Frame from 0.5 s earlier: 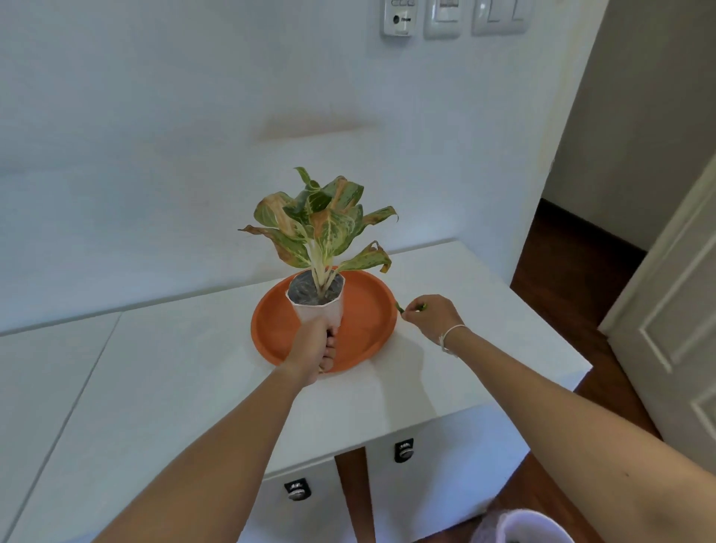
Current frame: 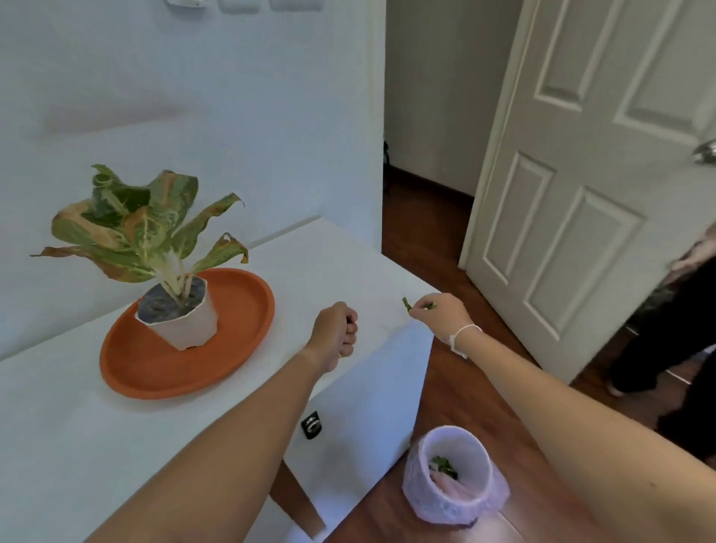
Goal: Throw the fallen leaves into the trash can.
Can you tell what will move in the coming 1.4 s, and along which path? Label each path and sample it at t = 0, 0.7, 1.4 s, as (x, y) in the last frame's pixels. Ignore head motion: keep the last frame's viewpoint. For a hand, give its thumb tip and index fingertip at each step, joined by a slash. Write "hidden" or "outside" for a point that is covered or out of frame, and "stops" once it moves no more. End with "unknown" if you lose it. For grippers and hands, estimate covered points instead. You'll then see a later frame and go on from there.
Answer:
dark green leaf pieces: (417, 305) (517, 381) (481, 467)
left hand: (347, 324)/(347, 322) (469, 370)/(477, 368) (450, 443)/(451, 447)
right hand: (411, 309)/(412, 315) (504, 388)/(511, 391) (476, 463)/(477, 463)

